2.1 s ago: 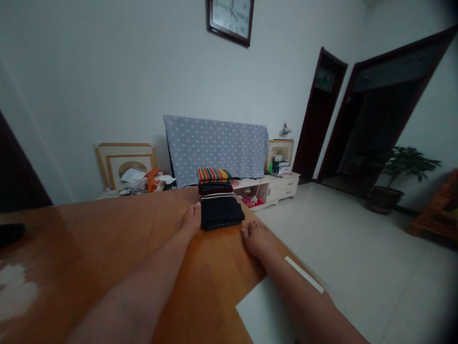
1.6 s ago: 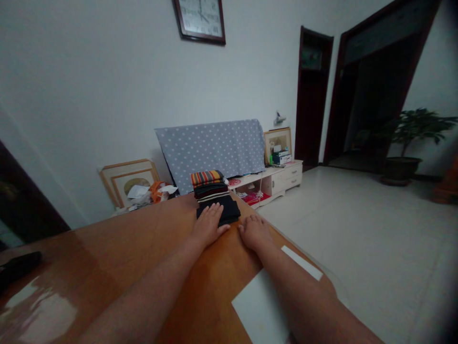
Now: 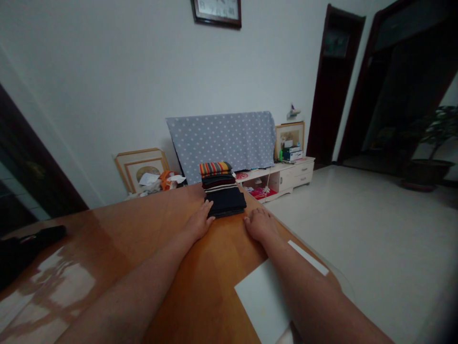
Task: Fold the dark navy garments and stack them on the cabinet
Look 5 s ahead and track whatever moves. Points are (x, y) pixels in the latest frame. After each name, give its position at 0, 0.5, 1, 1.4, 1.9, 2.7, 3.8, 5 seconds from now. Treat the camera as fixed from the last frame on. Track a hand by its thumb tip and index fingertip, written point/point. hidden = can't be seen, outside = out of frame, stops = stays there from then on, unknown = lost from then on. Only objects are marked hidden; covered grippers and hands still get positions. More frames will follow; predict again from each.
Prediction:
dark navy garment: (226, 199) (226, 199) (226, 199) (226, 199) (226, 199) (225, 200) (176, 258) (133, 320)
left hand: (214, 218)/(213, 203) (214, 219)/(209, 201) (170, 239)/(164, 226) (116, 264)/(119, 256) (124, 265)/(128, 256) (124, 270)/(130, 258) (90, 275)/(117, 279) outside
right hand: (246, 217)/(252, 215) (246, 218)/(252, 215) (245, 219)/(252, 218) (245, 220)/(252, 218) (245, 220)/(250, 220) (225, 214)/(223, 206) (150, 248)/(153, 255) (164, 292)/(169, 295)

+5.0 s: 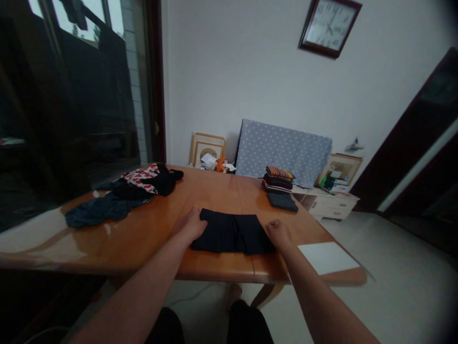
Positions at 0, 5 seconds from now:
left hand: (207, 222)/(205, 212) (167, 231)/(166, 222)
right hand: (267, 225)/(267, 227) (282, 238)/(281, 234)

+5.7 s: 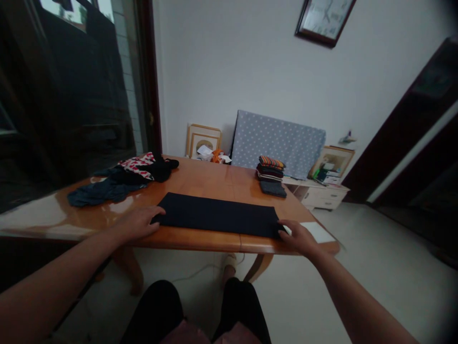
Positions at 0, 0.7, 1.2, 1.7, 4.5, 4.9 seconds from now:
left hand: (158, 225)/(166, 214) (168, 224)/(166, 215) (180, 222)/(170, 212) (211, 222)/(206, 207) unknown
right hand: (282, 232)/(279, 223) (284, 220)/(281, 223) unknown

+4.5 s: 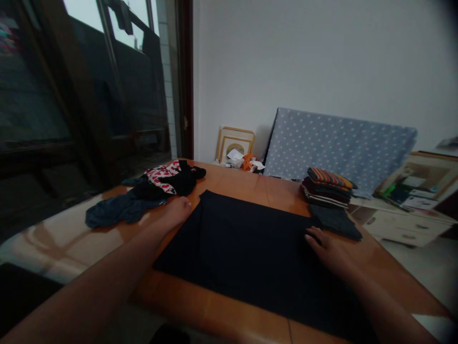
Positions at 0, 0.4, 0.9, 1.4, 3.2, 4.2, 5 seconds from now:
dark navy garment: (250, 253) (254, 255) (256, 254) (249, 261) (223, 248) (203, 255) (206, 251)
right hand: (307, 238)/(306, 231) (348, 285)/(347, 273) (371, 318)/(371, 300) (382, 340)/(376, 314) (284, 201)/(282, 202) (228, 204)/(228, 207) (242, 270)/(246, 275)

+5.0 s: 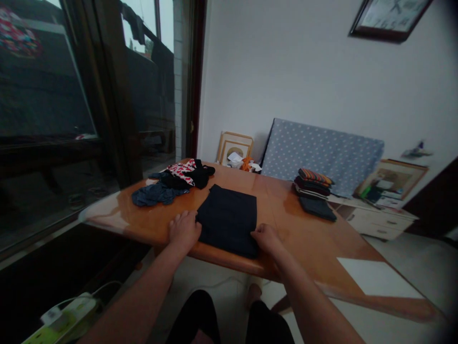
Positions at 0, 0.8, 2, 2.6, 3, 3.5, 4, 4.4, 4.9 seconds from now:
dark navy garment: (229, 220) (231, 219) (230, 220) (231, 211) (229, 212) (229, 212) (235, 212) (239, 219) (239, 208)
left hand: (197, 223)/(198, 215) (213, 205)/(210, 206) (217, 193)/(213, 187) (234, 236)/(235, 236) (239, 243)/(238, 241) (234, 239)/(234, 239) (201, 230)/(209, 222) (199, 234)/(209, 233) (218, 200)/(218, 201)
right hand: (254, 233)/(257, 236) (260, 218)/(261, 220) (255, 211)/(253, 205) (260, 253)/(252, 240) (253, 248)/(248, 245) (250, 249)/(246, 236) (262, 237)/(255, 234) (269, 244)/(261, 243) (260, 207)/(259, 210)

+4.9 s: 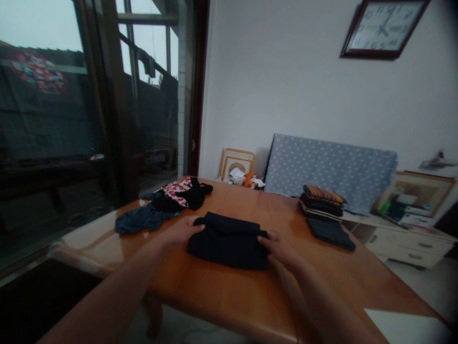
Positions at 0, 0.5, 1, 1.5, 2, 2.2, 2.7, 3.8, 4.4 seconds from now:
dark navy garment: (228, 242) (231, 232) (232, 230) (234, 231) (236, 231) (236, 231) (236, 231) (228, 233) (254, 247)
left hand: (207, 228)/(208, 228) (213, 216)/(211, 218) (213, 212)/(210, 215) (217, 210)/(215, 208) (230, 224)/(228, 218) (232, 227)/(228, 217) (233, 228)/(228, 217) (207, 204)/(206, 204) (220, 212)/(220, 211)
right hand: (257, 237)/(256, 240) (254, 221)/(255, 226) (256, 221)/(258, 226) (264, 219)/(263, 219) (244, 229)/(248, 222) (245, 229)/(250, 221) (262, 230)/(266, 227) (252, 227)/(251, 221) (282, 258)/(286, 257)

